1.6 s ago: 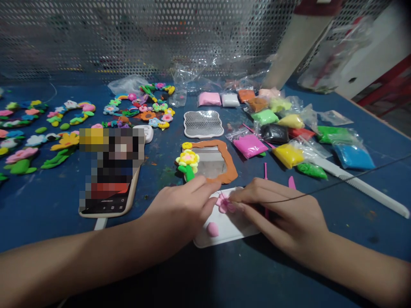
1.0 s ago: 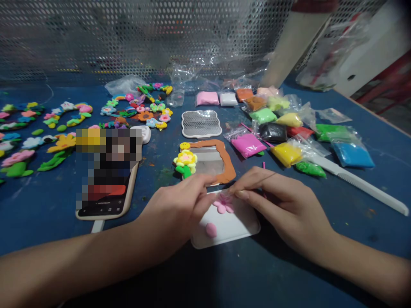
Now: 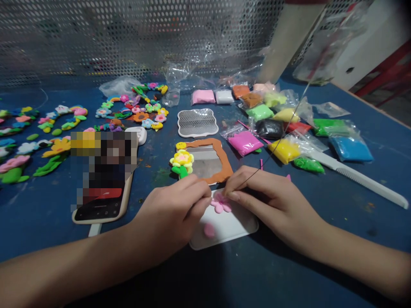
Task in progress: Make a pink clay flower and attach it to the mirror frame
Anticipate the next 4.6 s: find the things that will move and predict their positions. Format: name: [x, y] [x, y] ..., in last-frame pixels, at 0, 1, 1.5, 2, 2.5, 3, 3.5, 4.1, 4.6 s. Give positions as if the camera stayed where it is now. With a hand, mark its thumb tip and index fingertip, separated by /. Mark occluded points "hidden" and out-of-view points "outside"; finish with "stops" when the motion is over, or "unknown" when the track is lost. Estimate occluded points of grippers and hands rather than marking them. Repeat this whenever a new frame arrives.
long thin metal wire: [287, 128] [281, 121] [288, 123] [289, 123] [278, 138] [308, 129] [302, 138] [281, 144] [279, 108]
left hand: [207, 198]/[204, 210] [207, 199]/[203, 209] [204, 199]/[202, 210] [205, 201]/[201, 212] [212, 212]/[207, 224] [215, 217]/[207, 223] [216, 216]/[207, 223] [219, 222]/[205, 224] [216, 212]/[210, 215]
right hand: [229, 193]/[227, 203] [230, 194]/[229, 206] [229, 193]/[225, 204] [228, 195]/[225, 207] [233, 196]/[230, 208] [232, 197]/[228, 208] [231, 198]/[225, 208] [237, 189]/[236, 200] [240, 185]/[243, 198]

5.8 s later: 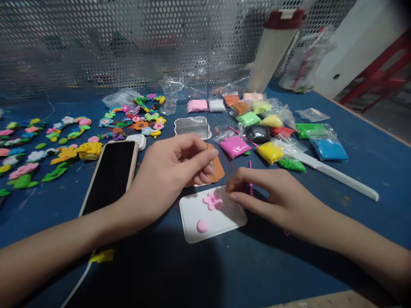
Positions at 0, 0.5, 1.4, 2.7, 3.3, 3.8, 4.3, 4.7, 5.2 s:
long thin metal wire: [208, 147] [194, 137] [196, 143] [194, 143] [198, 143] [195, 142] [203, 143] [235, 150] [238, 157]
left hand: [220, 152]/[216, 168] [213, 150]/[208, 166] [213, 154]/[206, 167] [211, 159]/[205, 173] [211, 161]/[208, 176] [209, 152]/[208, 171] [229, 164]/[226, 166] [217, 213]/[214, 189] [213, 208]/[210, 197]
right hand: [230, 194]/[232, 200] [237, 196]/[235, 201] [234, 205]/[227, 213] [230, 204]/[226, 214] [231, 207]/[224, 215] [239, 200]/[231, 204] [243, 182]/[239, 187] [255, 170]/[252, 173] [256, 169]/[256, 170]

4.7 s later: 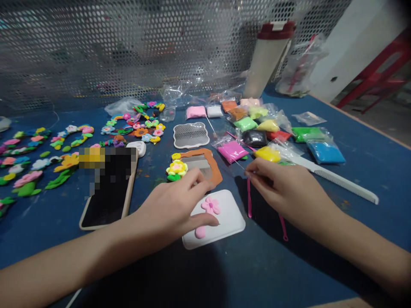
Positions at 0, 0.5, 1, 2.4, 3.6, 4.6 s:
pink clay flower: [211, 205] [211, 205] [212, 206] [212, 211] [205, 198] [203, 191]
long thin metal wire: [231, 156] [234, 163] [234, 168] stops
left hand: [214, 219]/[211, 195] [211, 214]/[208, 203] [209, 211]/[206, 203] [211, 207]/[212, 203] [213, 181]/[210, 205] [205, 180]/[222, 186]
right hand: [251, 176]/[249, 178] [252, 175]/[253, 175] [243, 178]/[238, 174] [221, 215]/[216, 210] [267, 143]/[261, 149] [254, 192]/[248, 199]

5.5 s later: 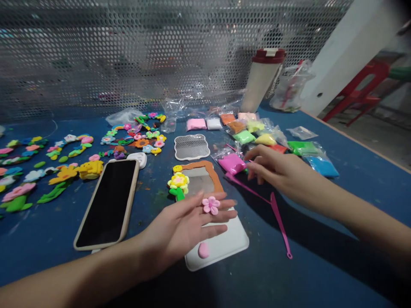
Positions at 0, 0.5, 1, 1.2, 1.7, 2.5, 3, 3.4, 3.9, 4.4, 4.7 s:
pink spatula-tipped sculpting tool: [236, 151] [241, 153] [258, 135] [268, 174] [251, 196] [250, 195] [252, 195] stops
left hand: [206, 191]/[229, 197] [214, 200]/[232, 198] [207, 194]/[228, 197] [207, 193]/[231, 196] [205, 212]/[228, 214] [203, 217]/[228, 216] [201, 213]/[231, 213] [202, 213]/[228, 212] [201, 216]/[225, 218] [206, 218]/[222, 213] [213, 213]/[219, 193]
right hand: [251, 159]/[250, 158] [241, 157]/[241, 151] [247, 151]/[253, 157] [242, 185]/[245, 184] [230, 203]/[227, 208] [228, 203]/[228, 207] [231, 203]/[229, 207] [230, 202]/[229, 208] [229, 201]/[230, 208] [229, 202]/[228, 208] [230, 201]/[232, 208]

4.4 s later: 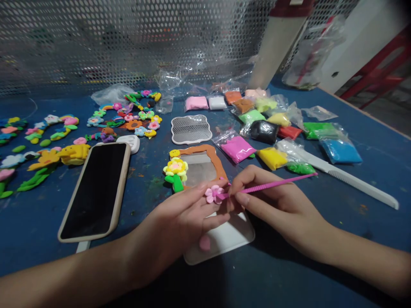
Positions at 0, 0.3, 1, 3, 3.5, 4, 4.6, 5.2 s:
left hand: [207, 212]/[225, 204] [215, 206]/[223, 182] [226, 193]/[239, 188] [218, 207]/[236, 194] [220, 200]/[229, 194] [227, 204]/[235, 201] [231, 203]/[245, 196] [231, 202]/[240, 202]

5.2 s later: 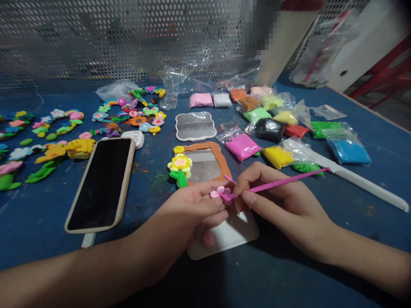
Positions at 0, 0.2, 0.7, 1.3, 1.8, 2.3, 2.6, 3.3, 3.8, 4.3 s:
pink spatula-tipped sculpting tool: [273, 184] [272, 183] [274, 184] [273, 185] [276, 186] [277, 187] [277, 187] [284, 202] stops
left hand: [238, 198]/[246, 199] [237, 198]/[244, 202] [237, 197]/[248, 199] [236, 197]/[246, 192] [239, 196]/[250, 196] [239, 198]/[250, 200] [237, 197]/[248, 193] [234, 207]/[249, 202] [233, 205]/[243, 207] [234, 208]/[246, 208]
right hand: [239, 192]/[245, 203] [239, 189]/[242, 201] [239, 190]/[243, 201] [240, 193]/[244, 204] [241, 194]/[245, 205] [240, 194]/[243, 205] [241, 193]/[244, 204] [243, 208]/[241, 214] [241, 205]/[239, 210] [245, 209]/[242, 214]

